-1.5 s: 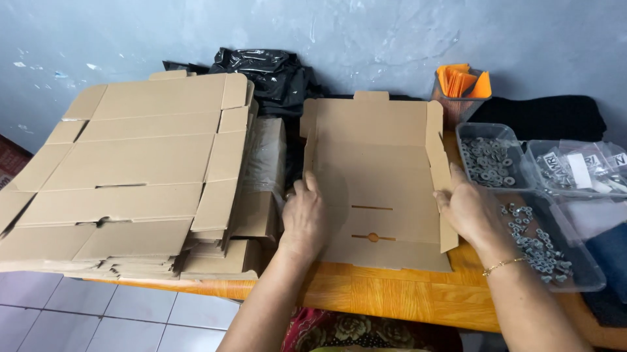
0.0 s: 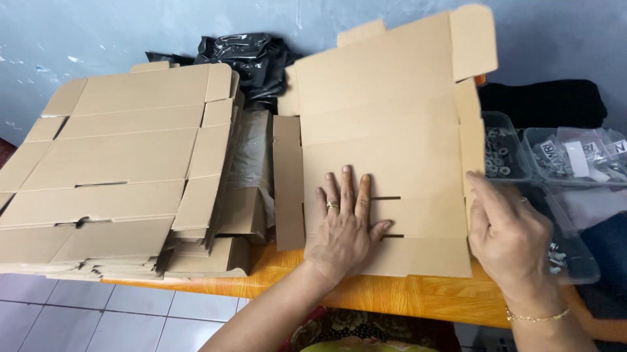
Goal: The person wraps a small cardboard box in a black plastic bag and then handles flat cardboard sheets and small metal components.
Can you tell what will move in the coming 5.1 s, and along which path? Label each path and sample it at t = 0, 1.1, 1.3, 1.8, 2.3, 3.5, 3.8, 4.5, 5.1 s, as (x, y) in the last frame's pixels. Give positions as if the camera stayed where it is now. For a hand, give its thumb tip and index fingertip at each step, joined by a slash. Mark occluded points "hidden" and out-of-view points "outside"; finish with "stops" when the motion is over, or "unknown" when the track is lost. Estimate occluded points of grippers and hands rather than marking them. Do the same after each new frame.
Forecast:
flat die-cut cardboard box blank: (380, 152) (359, 140) (360, 140) (363, 143) stops
small paintbrush with orange-tipped handle: hidden hidden hidden (478, 224) (461, 225) (359, 148) (403, 117) (323, 108) (313, 116)
left hand: (391, 223)/(365, 174) (373, 192)/(354, 161) (369, 192)/(353, 161) (377, 203)/(356, 162) (374, 202)/(355, 167) (348, 183)/(331, 157) (339, 191)/(332, 165) stops
right hand: (476, 191)/(470, 176) (415, 195)/(425, 168) (436, 198)/(438, 172) (485, 253)/(474, 230) (451, 260)/(459, 234) (366, 128)/(366, 127) (394, 115)/(398, 110) (325, 92)/(326, 89) (319, 99)/(318, 98)

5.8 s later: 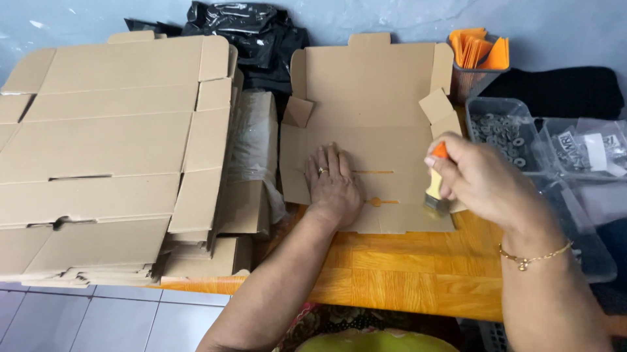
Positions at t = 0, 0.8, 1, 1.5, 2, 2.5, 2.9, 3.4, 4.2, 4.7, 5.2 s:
small paintbrush with orange-tipped handle: (436, 182) (408, 183) (407, 177) (359, 207) (367, 164) (379, 138) (396, 139) (406, 129) (369, 173) (403, 141) (423, 180)
left hand: (351, 183)/(340, 155) (354, 181)/(340, 158) (358, 171)/(342, 158) (323, 128)/(327, 142) (319, 129)/(325, 141) (328, 132)/(325, 140) (318, 134)/(321, 139) (324, 136)/(321, 133) (323, 139)/(315, 130) (358, 166)/(338, 152) (364, 184)/(338, 155)
right hand: (433, 156)/(437, 159) (423, 165)/(416, 164) (400, 176)/(399, 172) (381, 182)/(369, 179) (380, 156)/(370, 152) (396, 136)/(386, 128) (413, 137)/(404, 130) (411, 134)/(406, 124) (383, 156)/(367, 153) (411, 139)/(402, 136) (419, 145)/(416, 158)

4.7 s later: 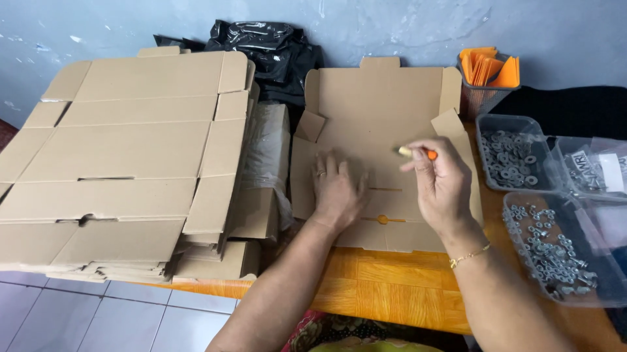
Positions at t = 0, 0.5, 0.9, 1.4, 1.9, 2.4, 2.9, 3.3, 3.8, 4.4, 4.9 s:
small paintbrush with orange-tipped handle: (409, 153) (429, 191) (410, 182) (413, 172) (394, 193) (424, 156) (420, 148) (382, 166) (400, 152) (391, 155) (412, 140)
left hand: (366, 176)/(347, 161) (371, 194)/(347, 164) (369, 192)/(348, 165) (351, 168)/(346, 163) (354, 166)/(352, 160) (379, 197)/(374, 192) (364, 185)/(355, 167) (366, 194)/(345, 164) (368, 194)/(347, 168) (365, 186)/(345, 162) (359, 181)/(340, 157)
right hand: (418, 150)/(409, 147) (426, 157)/(423, 169) (424, 150)/(414, 160) (412, 156)/(407, 162) (414, 158)/(398, 167) (429, 143)/(426, 149) (421, 145)/(418, 142) (369, 177)/(370, 161) (387, 166)/(389, 150) (387, 163)/(387, 150) (399, 156)/(403, 141)

